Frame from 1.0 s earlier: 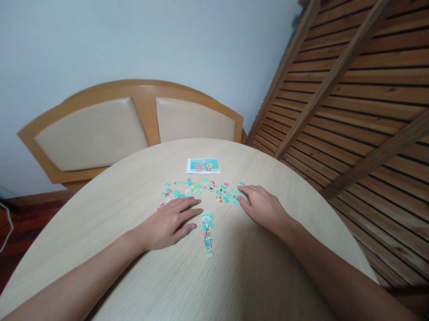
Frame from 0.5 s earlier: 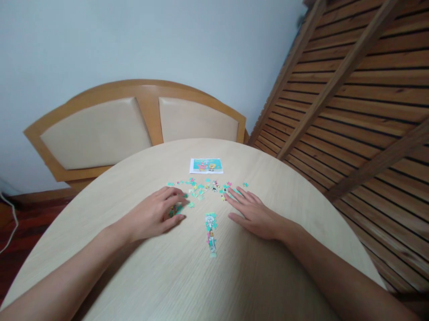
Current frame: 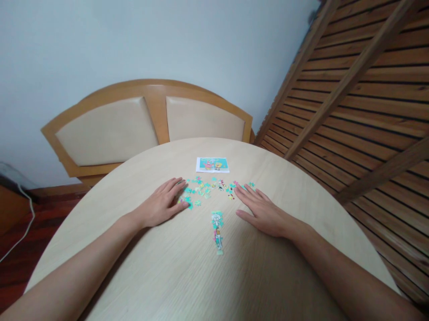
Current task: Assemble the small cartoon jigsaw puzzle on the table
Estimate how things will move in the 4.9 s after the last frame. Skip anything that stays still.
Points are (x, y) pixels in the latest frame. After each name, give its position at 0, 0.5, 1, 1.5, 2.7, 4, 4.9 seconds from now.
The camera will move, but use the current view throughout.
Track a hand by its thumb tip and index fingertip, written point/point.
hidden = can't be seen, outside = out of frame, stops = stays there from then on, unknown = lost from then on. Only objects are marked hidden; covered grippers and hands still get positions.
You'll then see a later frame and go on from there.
turquoise patterned puzzle piece: hidden hidden (199, 210) (205, 215) stops
left hand: (187, 203)/(186, 184) (187, 195)/(185, 181) (198, 211)/(202, 209) (203, 212)/(206, 213) (205, 216)/(208, 220) (207, 220)/(208, 222) (216, 238)/(214, 222)
right hand: (236, 213)/(232, 190) (230, 225)/(223, 200) (229, 227)/(221, 202) (226, 234)/(216, 212) (225, 243)/(213, 224) stops

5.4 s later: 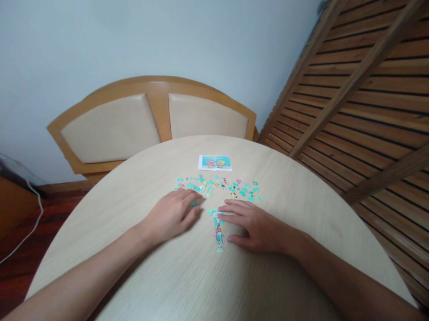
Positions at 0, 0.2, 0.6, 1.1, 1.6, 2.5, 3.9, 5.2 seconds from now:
turquoise and yellow puzzle piece: hidden hidden (177, 188) (178, 191) (198, 207) (226, 223) (227, 227) (228, 230)
left hand: (198, 209)/(203, 202) (176, 189)/(174, 187) (176, 189)/(176, 188) (179, 192)/(179, 191) (196, 203)/(197, 208) (174, 193)/(169, 196) (180, 201)/(173, 205) (213, 246)/(224, 234)
right hand: (228, 242)/(216, 219) (229, 242)/(216, 219) (228, 242)/(216, 219) (228, 241)/(216, 219) (225, 241)/(216, 221) (227, 224)/(221, 223) (227, 232)/(226, 227) (250, 197)/(245, 199)

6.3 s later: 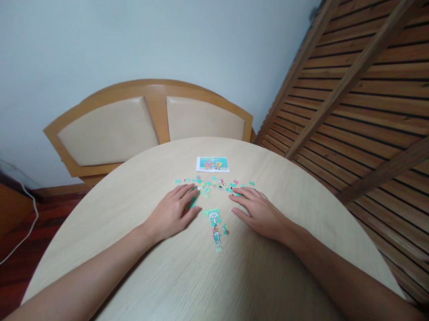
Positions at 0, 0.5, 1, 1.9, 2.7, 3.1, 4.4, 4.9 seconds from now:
yellow and brown puzzle piece: (232, 197) (232, 197) (232, 197) (232, 197) (232, 197) (232, 197) (231, 200) (230, 213)
left hand: (200, 208)/(202, 194) (186, 198)/(183, 197) (192, 204)/(193, 200) (205, 249)/(221, 236) (204, 248)/(220, 235) (204, 248)/(220, 234) (209, 257)/(224, 240) (209, 256)/(223, 239)
right hand: (233, 209)/(228, 198) (234, 209)/(229, 198) (233, 210)/(229, 202) (226, 234)/(225, 226) (228, 234)/(227, 229) (228, 236)/(226, 231) (234, 204)/(230, 198) (236, 208)/(227, 211)

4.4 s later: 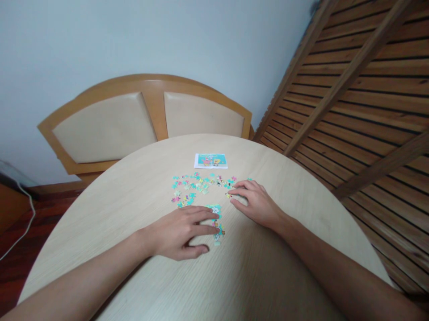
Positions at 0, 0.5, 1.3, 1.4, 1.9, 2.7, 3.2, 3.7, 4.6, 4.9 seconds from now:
partly assembled puzzle section: (217, 226) (217, 226) (215, 217) stops
turquoise and yellow puzzle piece: (222, 231) (222, 231) (220, 220) stops
yellow and brown puzzle piece: (229, 196) (228, 209) (225, 219) (225, 219) (224, 219) (223, 222) hidden hidden hidden hidden
left hand: (207, 252)/(222, 235) (207, 251)/(221, 234) (207, 241)/(219, 224) (207, 241)/(219, 224) (207, 242)/(220, 224) (206, 237)/(218, 221) (183, 195)/(183, 192) (186, 195)/(185, 189) (188, 198)/(189, 197) (188, 198)/(188, 198)
right hand: (232, 200)/(228, 195) (234, 204)/(225, 207) (229, 220)/(225, 218) (229, 220)/(225, 219) (228, 221)/(224, 218) (226, 224)/(223, 226) stops

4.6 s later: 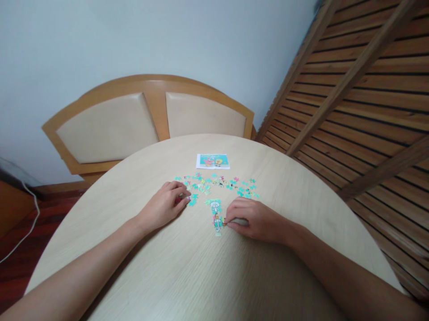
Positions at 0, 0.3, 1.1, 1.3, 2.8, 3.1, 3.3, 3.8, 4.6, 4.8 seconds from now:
yellow cartoon-face puzzle piece: (228, 185) (228, 185) hidden hidden (227, 214) (228, 214) (228, 214) (226, 215) stops
left hand: (190, 198)/(191, 198) (190, 198)/(190, 199) (204, 212)/(213, 204) (213, 227)/(222, 218) (212, 244)/(224, 226) stops
right hand: (230, 224)/(226, 226) (229, 224)/(225, 226) (225, 215)/(223, 192) (229, 203)/(229, 187) (229, 212)/(227, 212) (231, 212)/(228, 212) (232, 212)/(229, 212) (230, 212)/(226, 213) (225, 220)/(224, 215) (225, 221)/(225, 215)

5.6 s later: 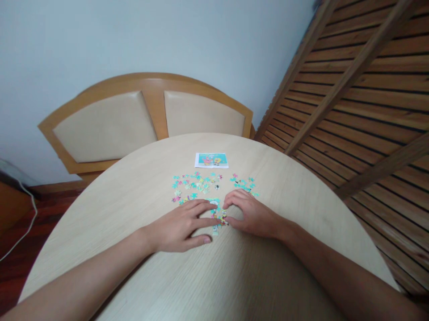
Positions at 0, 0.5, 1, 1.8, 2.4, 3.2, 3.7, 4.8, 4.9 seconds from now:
partly assembled puzzle section: (215, 216) (215, 216) (215, 216) (215, 219) (210, 224) stops
yellow and brown puzzle piece: (226, 223) (226, 223) (225, 223) (224, 226) (222, 231) stops
left hand: (211, 243)/(223, 225) (211, 243)/(223, 224) (210, 242)/(223, 222) (198, 206)/(203, 198) (198, 206)/(202, 200) (189, 195)/(189, 188) (186, 194)/(188, 186) (188, 204)/(189, 203) (187, 205)/(189, 203)
right hand: (227, 219)/(224, 211) (227, 216)/(226, 217) (226, 225)/(225, 220) (226, 229)/(219, 223) (230, 203)/(225, 195) (227, 208)/(221, 193) (226, 211)/(220, 198) (229, 210)/(222, 207) (229, 210)/(222, 207)

